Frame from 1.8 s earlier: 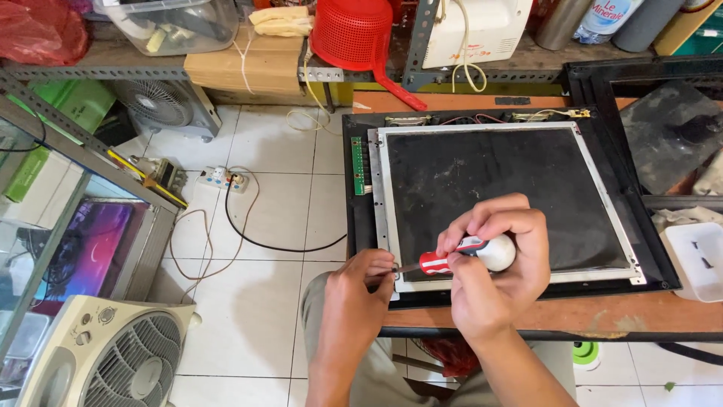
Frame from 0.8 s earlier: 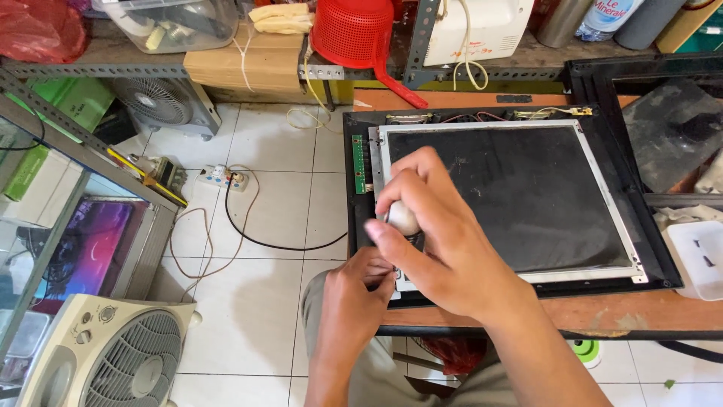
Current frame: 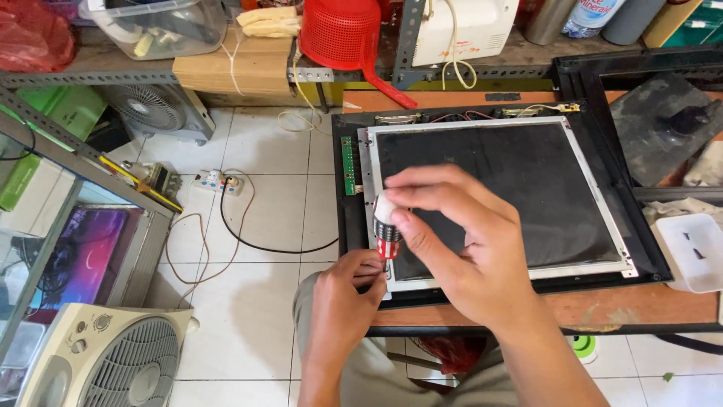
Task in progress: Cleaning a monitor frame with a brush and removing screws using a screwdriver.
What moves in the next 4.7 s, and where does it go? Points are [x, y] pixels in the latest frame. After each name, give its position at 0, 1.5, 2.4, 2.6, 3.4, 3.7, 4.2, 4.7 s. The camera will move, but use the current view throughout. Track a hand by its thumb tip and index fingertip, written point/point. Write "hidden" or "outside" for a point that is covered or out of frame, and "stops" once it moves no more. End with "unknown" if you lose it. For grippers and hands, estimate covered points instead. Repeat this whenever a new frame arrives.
screwdriver with American flag handle: [386, 232] [406, 225] [410, 227] [409, 226] [411, 224] [414, 227] stops
right hand: [388, 222]/[390, 204] [413, 218]/[412, 194] [409, 218]/[422, 188] [405, 222]/[421, 191] [414, 220]/[427, 190] [412, 223]/[430, 192] [437, 214]/[435, 186] [422, 224]/[439, 196]

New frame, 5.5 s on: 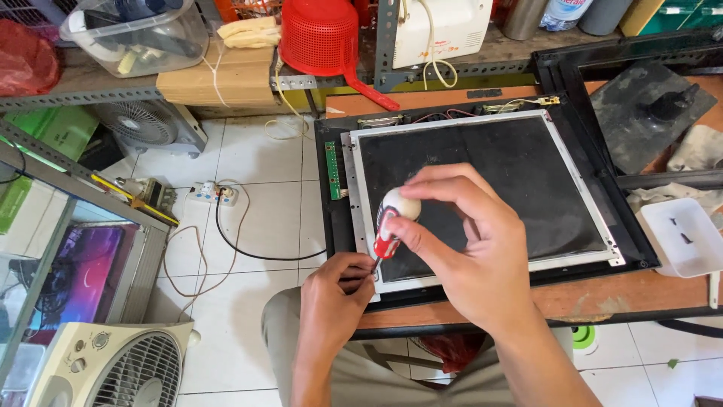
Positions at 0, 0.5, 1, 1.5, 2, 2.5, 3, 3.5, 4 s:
screwdriver with American flag handle: [390, 230] [391, 229] [399, 224] [454, 218] [463, 221] [463, 226] [466, 226] [465, 209] [460, 225]
left hand: [368, 282]/[373, 267] [368, 282]/[373, 266] [367, 282]/[374, 267] [371, 273]/[375, 272] [364, 281]/[375, 280] [369, 277]/[372, 282] [371, 274]/[373, 266] [367, 279]/[369, 279] [369, 279]/[365, 282]
right hand: [395, 224]/[404, 197] [393, 222]/[403, 189] [418, 214]/[432, 170] [498, 204]/[525, 178] [504, 208]/[533, 185] [501, 210]/[531, 188] [506, 211]/[532, 191] [518, 181]/[536, 177] [504, 197]/[511, 195]

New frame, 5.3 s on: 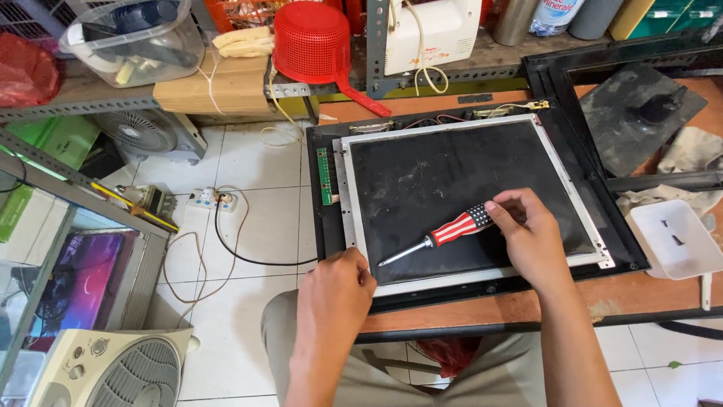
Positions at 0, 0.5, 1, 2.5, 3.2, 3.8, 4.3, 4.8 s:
screwdriver with American flag handle: [450, 231] [448, 231] [448, 230] [448, 229] [460, 223] [439, 249] stops
right hand: [491, 205]/[492, 204] [490, 204]/[491, 206] [489, 204]/[490, 207] [487, 203]/[490, 207] [477, 237]/[490, 208] [454, 263]/[467, 222] [453, 264]/[466, 221] [447, 264]/[462, 216]

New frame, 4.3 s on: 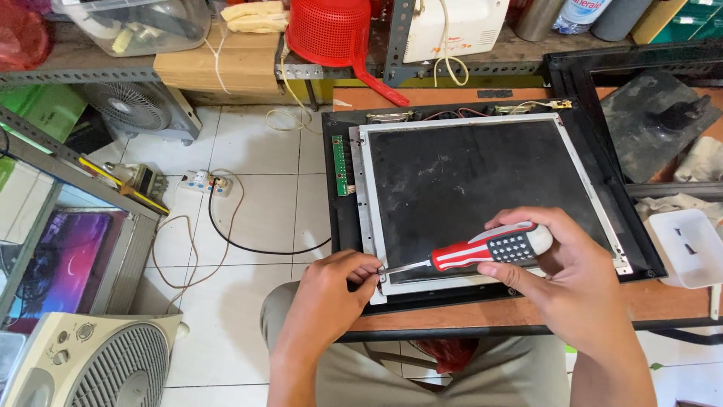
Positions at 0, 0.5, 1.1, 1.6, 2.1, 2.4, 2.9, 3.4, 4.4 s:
screwdriver with American flag handle: [469, 252] [464, 251] [404, 236] [391, 241] [392, 241] [388, 243] [394, 240] [397, 238] [393, 230]
right hand: [485, 268]/[501, 223] [478, 268]/[496, 218] [410, 247]/[436, 177] [407, 246]/[407, 211] [393, 243]/[399, 206] [391, 246]/[398, 207] [392, 242]/[403, 204] [414, 233]/[406, 202] [400, 232]/[405, 192]

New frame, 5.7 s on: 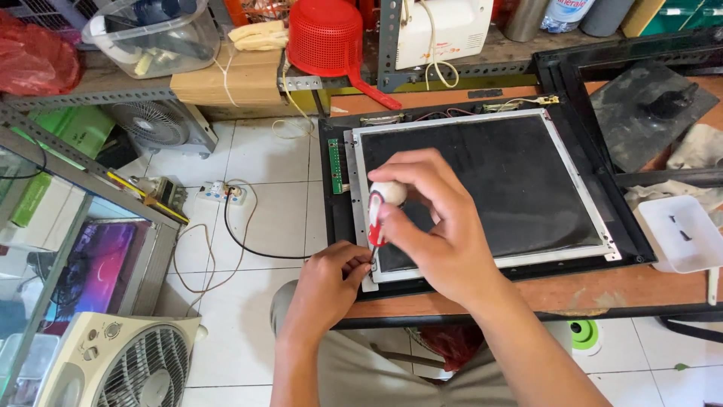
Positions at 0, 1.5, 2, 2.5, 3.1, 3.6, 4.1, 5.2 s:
screwdriver with American flag handle: [378, 218] [383, 213] [400, 209] [421, 198] [423, 198] [419, 201] [426, 160] [355, 73]
left hand: [364, 269]/[371, 263] [359, 268]/[366, 265] [366, 269]/[366, 269] [377, 265]/[364, 278] [365, 267]/[363, 261] [366, 265]/[368, 264] [343, 220]/[347, 210] [350, 156]/[354, 137]
right hand: [385, 211]/[371, 180] [406, 203]/[392, 166] [424, 206]/[415, 168] [445, 191]/[442, 152] [450, 191]/[447, 153] [448, 194]/[445, 157] [456, 145]/[465, 112] [373, 55]/[380, 25]

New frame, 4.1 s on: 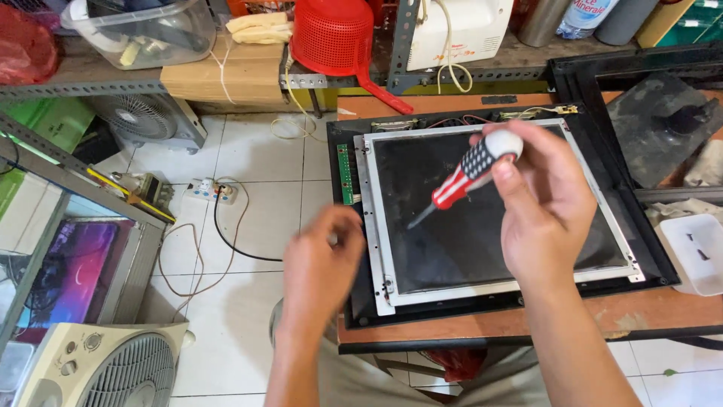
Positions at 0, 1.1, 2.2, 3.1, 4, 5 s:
screwdriver with American flag handle: [461, 181] [378, 79] [381, 85] [409, 74] [399, 72] [404, 65]
left hand: [356, 237]/[361, 227] [360, 164]/[364, 144] [360, 161]/[364, 137] [379, 149]/[388, 133] [380, 150]/[388, 131] [382, 143]/[387, 128]
right hand: [499, 166]/[508, 129] [400, 59]/[410, 26] [405, 67]/[415, 37] [432, 54]/[447, 25] [420, 49]/[426, 21] [429, 51]/[437, 21]

